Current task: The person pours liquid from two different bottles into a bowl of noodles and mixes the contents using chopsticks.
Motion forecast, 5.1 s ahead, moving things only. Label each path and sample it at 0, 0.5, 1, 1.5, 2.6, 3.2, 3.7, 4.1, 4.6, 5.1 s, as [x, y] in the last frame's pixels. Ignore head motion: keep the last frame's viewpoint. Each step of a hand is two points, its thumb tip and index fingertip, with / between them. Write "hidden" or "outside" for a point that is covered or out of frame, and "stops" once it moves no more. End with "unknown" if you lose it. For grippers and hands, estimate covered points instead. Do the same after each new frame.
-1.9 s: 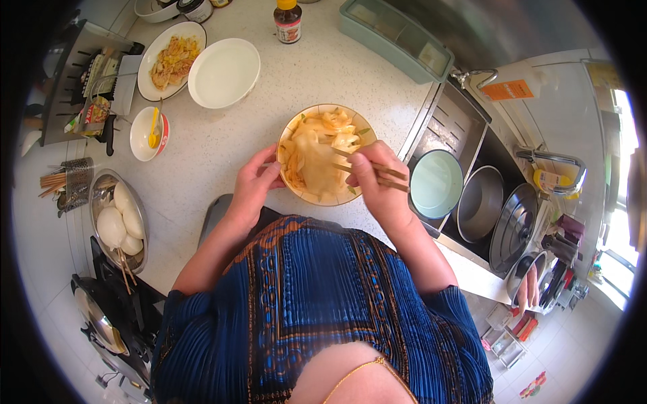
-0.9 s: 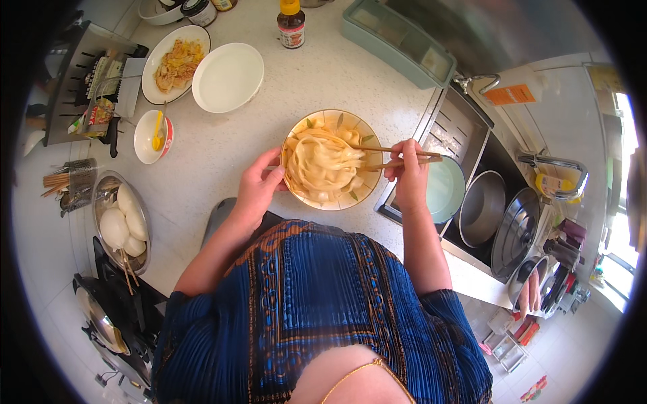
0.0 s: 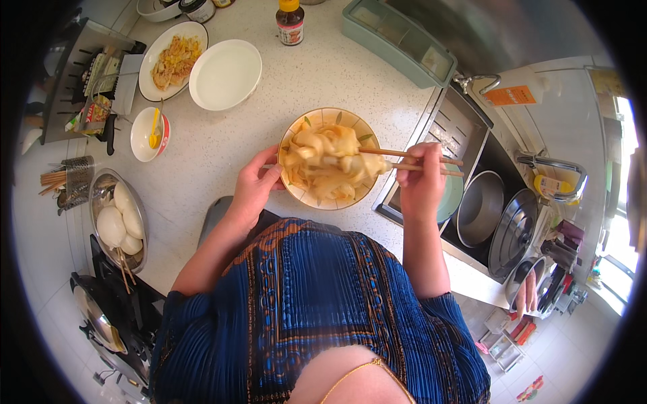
pair of wooden chopsticks: [410, 162] [341, 206] [411, 157] [400, 164] [437, 172] [375, 167] [387, 167] [406, 177] [413, 178] [394, 176]
left hand: [280, 165]/[282, 148] [281, 165]/[284, 148] [281, 166]/[283, 148] [280, 165]/[282, 148] [279, 166]/[281, 149] [281, 165]/[284, 148] [282, 165]/[282, 144] [280, 162]/[282, 146] [274, 147]/[276, 127] [275, 149]/[276, 130]
right hand: [431, 146]/[413, 158] [332, 207]/[343, 203] [427, 143]/[411, 147] [417, 150]/[403, 159] [470, 156]/[450, 168] [385, 155]/[382, 165] [410, 153]/[400, 162] [422, 164]/[406, 169] [436, 168]/[418, 173] [392, 165]/[386, 172]

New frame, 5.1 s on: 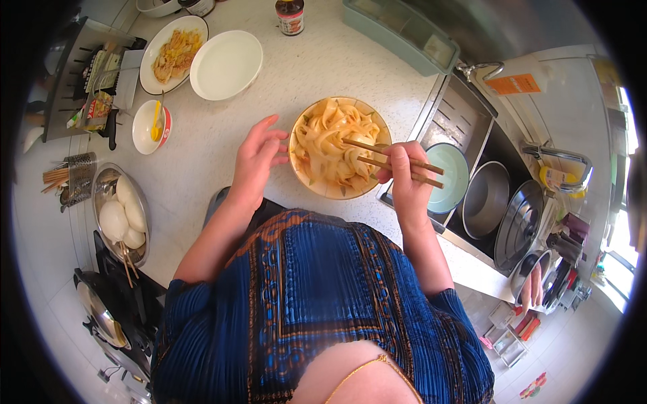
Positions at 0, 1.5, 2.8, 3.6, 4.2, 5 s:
pair of wooden chopsticks: [396, 162] [397, 152] [425, 162] [419, 165] [402, 173] [412, 151]
yellow patterned bowl of noodles: [340, 147] [326, 148] [334, 147] [334, 147] [334, 147] [342, 145]
left hand: [275, 138]/[277, 119] [283, 123]/[280, 100] [283, 141]/[277, 117] [284, 143]/[275, 118] [285, 145]/[277, 119] [291, 140]/[285, 111]
right hand: [395, 151]/[389, 157] [431, 146]/[413, 150] [442, 150]/[429, 152] [438, 152]/[419, 157] [385, 158]/[388, 162] [421, 137]/[412, 144]

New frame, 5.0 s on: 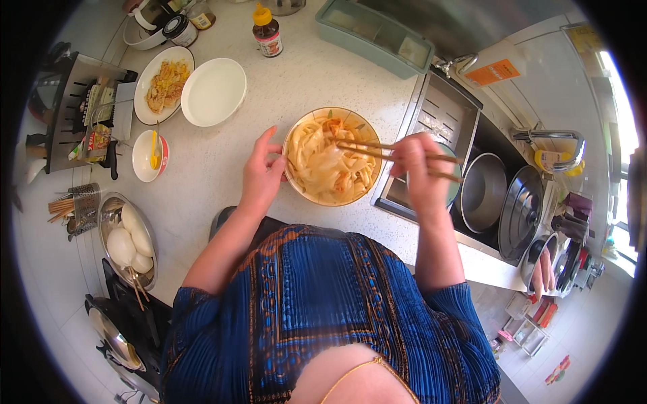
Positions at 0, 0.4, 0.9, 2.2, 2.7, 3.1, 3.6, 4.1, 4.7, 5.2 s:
pair of wooden chopsticks: [396, 155] [419, 151] [398, 163] [393, 164] [406, 161] [400, 162] [387, 168] [395, 173] [434, 178] [411, 171]
left hand: [283, 157]/[276, 129] [283, 166]/[269, 135] [285, 166]/[270, 135] [284, 167]/[270, 136] [285, 165]/[269, 135] [284, 165]/[268, 136] [283, 164]/[266, 137] [282, 165]/[264, 138] [285, 158]/[270, 129] [285, 159]/[275, 129]
right hand: [404, 140]/[397, 148] [451, 139]/[435, 145] [413, 150]/[398, 157] [424, 158]/[407, 163] [443, 162]/[424, 165] [434, 161]/[416, 166] [415, 159]/[397, 165] [418, 160]/[402, 168] [450, 165]/[435, 165] [428, 160]/[411, 164]

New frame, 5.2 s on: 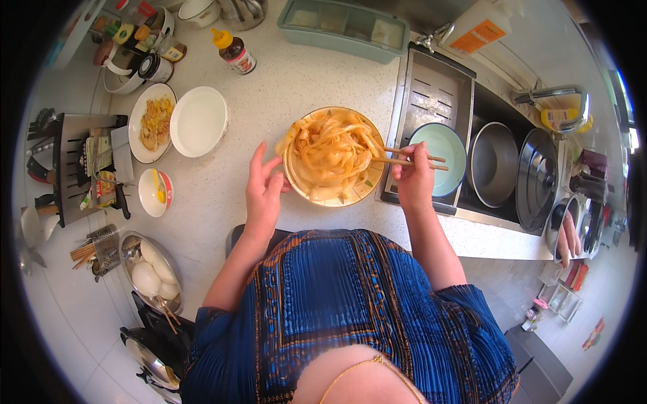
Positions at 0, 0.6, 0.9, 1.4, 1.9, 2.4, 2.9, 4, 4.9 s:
pair of wooden chopsticks: [409, 159] [377, 167] [421, 99] [323, 92] [426, 127] [402, 157] [410, 155] [425, 159] [423, 163]
left hand: [278, 172]/[263, 145] [281, 176]/[264, 147] [279, 179]/[261, 149] [269, 184]/[250, 157] [278, 172]/[260, 146] [285, 171]/[268, 139] [287, 176]/[265, 146] [287, 175]/[265, 144] [288, 172]/[267, 141]
right hand: [424, 143]/[407, 151] [362, 159]/[366, 163] [438, 69]/[424, 91] [336, 49]/[334, 70] [465, 94]/[450, 110] [414, 141]/[399, 151] [430, 138]/[414, 149] [449, 142]/[431, 147] [439, 148]/[421, 156]

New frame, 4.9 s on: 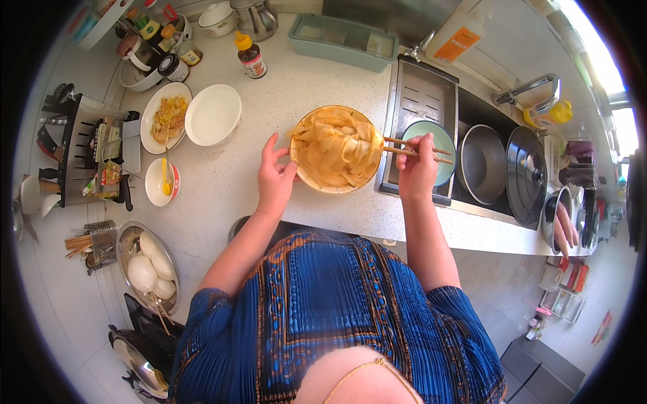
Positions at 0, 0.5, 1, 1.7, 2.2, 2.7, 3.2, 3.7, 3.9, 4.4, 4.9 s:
pair of wooden chopsticks: [417, 150] [380, 150] [338, 70] [390, 98] [415, 132] [405, 142] [388, 144] stops
left hand: [294, 164]/[276, 136] [294, 164]/[276, 136] [284, 171]/[264, 152] [271, 160]/[254, 144] [242, 138]/[269, 121] [249, 138]/[269, 123] [183, 166]/[196, 139] [95, 220]/[100, 182] [56, 248]/[56, 208] [38, 278]/[35, 239] [35, 237]/[40, 203]
right hand: [430, 135]/[414, 143] [365, 137]/[371, 143] [344, 36]/[347, 54] [418, 70]/[415, 87] [440, 122]/[433, 136] [415, 136]/[405, 137] [436, 187]/[421, 193] [457, 174]/[431, 169] [417, 154]/[387, 137] [155, 8]/[166, 11] [181, 17]/[181, 11]

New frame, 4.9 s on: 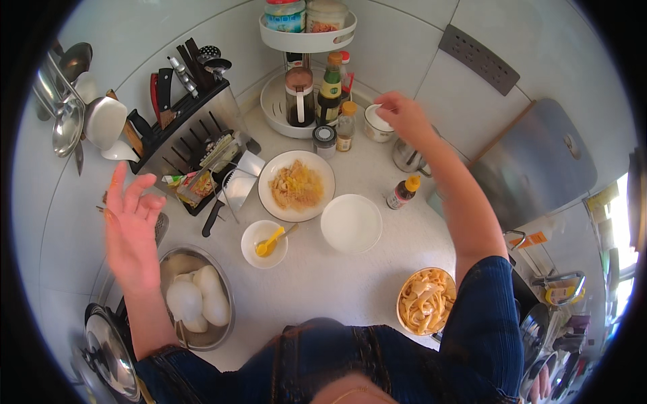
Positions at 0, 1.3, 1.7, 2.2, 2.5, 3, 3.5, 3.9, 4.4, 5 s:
pair of wooden chopsticks: [463, 310] [463, 310] [463, 310] [463, 310] [463, 310] [463, 310] [463, 310] [475, 314] [486, 326] [487, 332]
clear oil bottle with gold flip cap: [346, 127] [389, 192] [393, 207] [385, 212] [377, 229] [359, 266] [341, 260] [341, 259] [346, 259] [351, 250]
left hand: [103, 212]/[127, 165] [400, 176]/[406, 150] [372, 222]/[390, 194] [390, 228]/[390, 199] [385, 236]/[379, 204] [393, 251]/[398, 226] [374, 264]/[356, 227] [381, 266]/[364, 228] [395, 272]/[375, 230] [397, 267]/[375, 227]
right hand: [378, 113]/[376, 104] [475, 213]/[485, 176] [496, 244]/[517, 216] [511, 261]/[527, 240] [498, 273]/[509, 252] [499, 291]/[477, 277] [458, 332]/[449, 335] [470, 309]/[468, 302] [485, 312]/[476, 315] [488, 320]/[478, 323]

